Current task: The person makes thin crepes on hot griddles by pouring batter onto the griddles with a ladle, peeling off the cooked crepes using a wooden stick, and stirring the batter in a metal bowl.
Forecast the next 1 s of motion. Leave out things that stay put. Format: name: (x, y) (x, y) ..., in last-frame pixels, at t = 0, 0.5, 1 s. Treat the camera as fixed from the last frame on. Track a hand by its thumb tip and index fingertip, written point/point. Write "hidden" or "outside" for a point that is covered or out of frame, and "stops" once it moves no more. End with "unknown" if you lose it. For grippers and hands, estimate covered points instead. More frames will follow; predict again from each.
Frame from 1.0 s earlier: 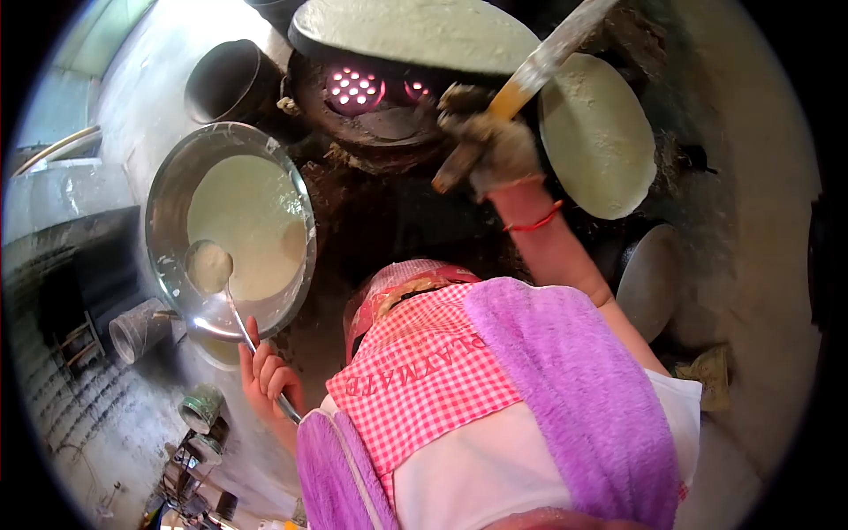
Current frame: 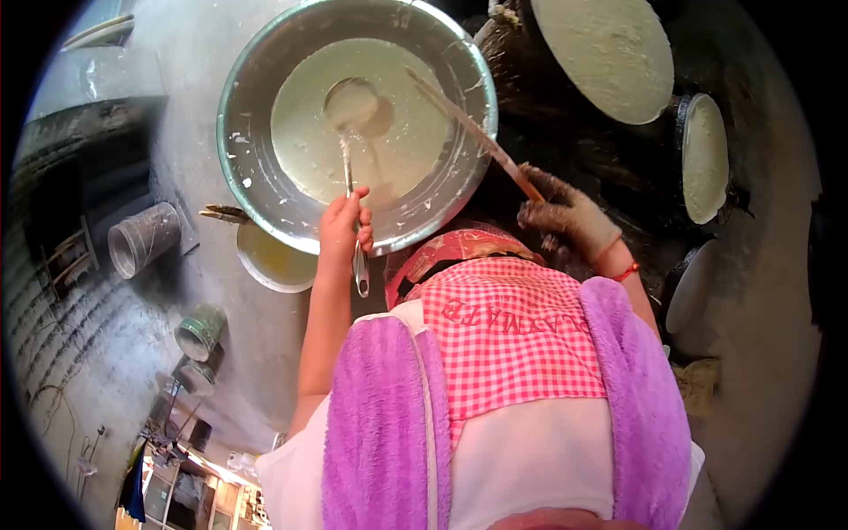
metal ladle: (347, 166) (358, 141) (417, 166)
flat wooden stick: (477, 135) (405, 130) (491, 167)
left hand: (356, 194)/(366, 193) (362, 162)/(360, 173) (426, 191)/(441, 197)
right hand: (530, 220)/(522, 182) (468, 184)/(459, 162) (540, 225)/(529, 200)

